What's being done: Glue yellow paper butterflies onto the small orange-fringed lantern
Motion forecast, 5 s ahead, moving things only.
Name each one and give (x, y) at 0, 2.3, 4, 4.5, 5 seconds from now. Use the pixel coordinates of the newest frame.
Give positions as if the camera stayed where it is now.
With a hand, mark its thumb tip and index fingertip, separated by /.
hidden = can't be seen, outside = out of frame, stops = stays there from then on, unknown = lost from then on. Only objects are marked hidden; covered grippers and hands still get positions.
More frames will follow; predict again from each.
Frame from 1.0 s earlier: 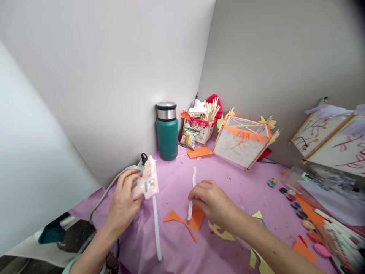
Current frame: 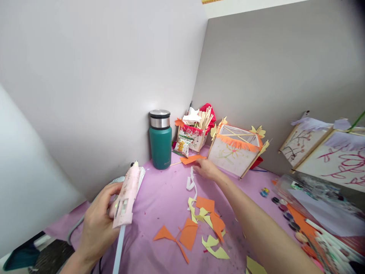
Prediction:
pink hot glue gun: (127, 196) (156, 192) (166, 205) stops
left hand: (125, 204)/(126, 187) (147, 204)/(146, 178) outside outside outside

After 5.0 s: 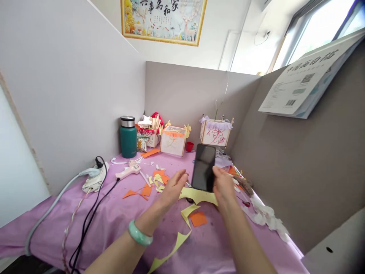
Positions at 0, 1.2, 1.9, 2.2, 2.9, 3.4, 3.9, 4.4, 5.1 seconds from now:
black smartphone: (204, 167) (177, 178) (173, 176) stops
left hand: (188, 176)/(189, 171) (168, 175)/(182, 179) (164, 173)/(177, 175) stops
right hand: (214, 165)/(208, 165) (189, 175)/(185, 174) (177, 190)/(177, 171) (182, 180)/(178, 172) (186, 176)/(178, 171) (186, 176)/(178, 171) (185, 176)/(178, 172) stops

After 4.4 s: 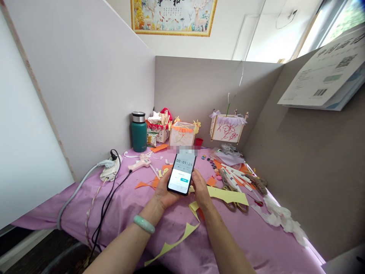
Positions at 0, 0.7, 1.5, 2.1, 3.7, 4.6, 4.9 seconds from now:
black smartphone: (181, 172) (182, 172) (182, 173) (182, 173) (253, 189) (253, 192) (253, 192)
long cut yellow paper sheet: (226, 196) (226, 196) (226, 196) (226, 196) (226, 196) (220, 179) (221, 176)
square orange paper piece: (200, 215) (200, 215) (200, 215) (200, 215) (200, 215) (207, 212) (197, 194)
left hand: (173, 168)/(184, 167) (174, 168)/(184, 167) (173, 168)/(185, 169) (173, 168)/(184, 169) (206, 188)/(209, 188) (204, 213)/(209, 211) (191, 192)/(195, 194)
right hand: (193, 172)/(186, 166) (191, 172)/(186, 168) (191, 173)/(186, 168) (190, 173)/(186, 168) (244, 190)/(257, 187) (223, 190)/(231, 187) (221, 187)/(227, 183)

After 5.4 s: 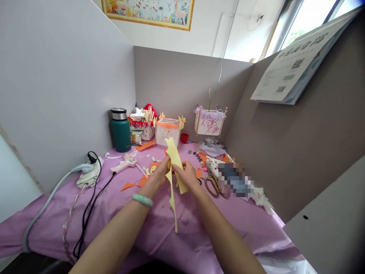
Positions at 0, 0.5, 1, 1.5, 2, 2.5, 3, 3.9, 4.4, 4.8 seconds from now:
long cut yellow paper sheet: (176, 161) (167, 164) (167, 167) stops
square orange paper piece: (176, 168) (168, 154) (169, 156) (170, 156) (170, 156) (171, 155) (172, 155) hidden hidden hidden
black-handled scissors: (188, 180) (188, 180) (188, 180) (188, 180) (188, 180) (188, 180) (188, 180) (186, 180) (203, 178) (198, 181)
right hand: (174, 166)/(179, 166) (187, 169)/(186, 168) (199, 169)/(197, 170) (198, 169)/(196, 170) (196, 169)/(195, 171) (196, 169)/(195, 171) (195, 170)/(192, 172) (190, 186)/(191, 180) (205, 183)/(207, 183) (196, 181)/(198, 182)

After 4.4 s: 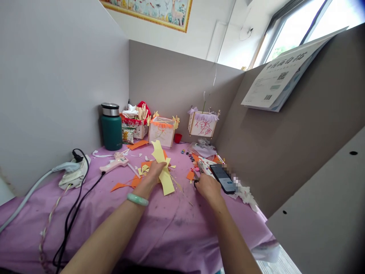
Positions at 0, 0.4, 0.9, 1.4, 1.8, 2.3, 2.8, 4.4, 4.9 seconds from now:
long cut yellow paper sheet: (163, 167) (163, 167) (160, 165) (156, 163) (156, 164) (155, 164) (156, 165) (175, 165) (173, 160)
black-handled scissors: (196, 177) (190, 180) (175, 189) (188, 178) (184, 178) (178, 179) (189, 181) hidden hidden
left hand: (168, 163)/(169, 163) (168, 163)/(168, 163) (166, 162)/(166, 162) (161, 157)/(163, 158) (161, 157)/(162, 157) (161, 157)/(162, 158) (161, 158)/(162, 158) (177, 155)/(179, 156) (111, 167)/(113, 165)
right hand: (197, 182)/(199, 182) (189, 180)/(191, 181) (185, 187)/(186, 188) (185, 179)/(186, 181) (184, 179)/(185, 179) (182, 181)/(184, 182) (188, 181)/(190, 182) (174, 161)/(174, 158) (178, 168)/(177, 169)

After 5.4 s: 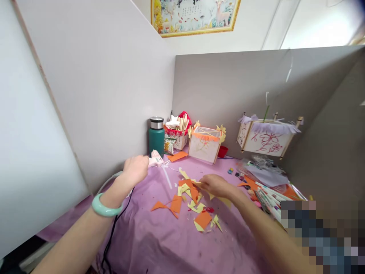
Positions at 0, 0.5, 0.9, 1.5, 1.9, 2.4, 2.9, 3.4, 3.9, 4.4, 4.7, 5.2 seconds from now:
pink hot glue gun: (155, 160) (151, 166) (148, 171) stops
long cut yellow paper sheet: (201, 187) (198, 166) (214, 171) (256, 266) (221, 231) (215, 224) stops
square orange paper piece: (202, 220) (202, 220) (202, 220) (202, 220) (201, 214) (198, 206) stops
bunch of orange and yellow paper scraps: (188, 195) (188, 195) (190, 197) (193, 207) (197, 207) (189, 210) (189, 212) (185, 208) stops
left hand: (146, 166)/(146, 165) (144, 170)/(147, 168) (180, 188)/(184, 186) (196, 244)/(180, 199) (208, 226)/(193, 192) (199, 208)/(192, 191) (196, 196)/(195, 186) (152, 194)/(153, 196) unknown
right hand: (203, 180)/(205, 185) (203, 171)/(204, 175) (226, 185)/(220, 184) (250, 233)/(243, 227) (216, 203)/(212, 197) (214, 187)/(217, 190) (234, 178)/(229, 178) (222, 190)/(218, 185) (218, 193)/(235, 176) (218, 194)/(233, 177) (221, 192)/(229, 178) (239, 196)/(230, 189)

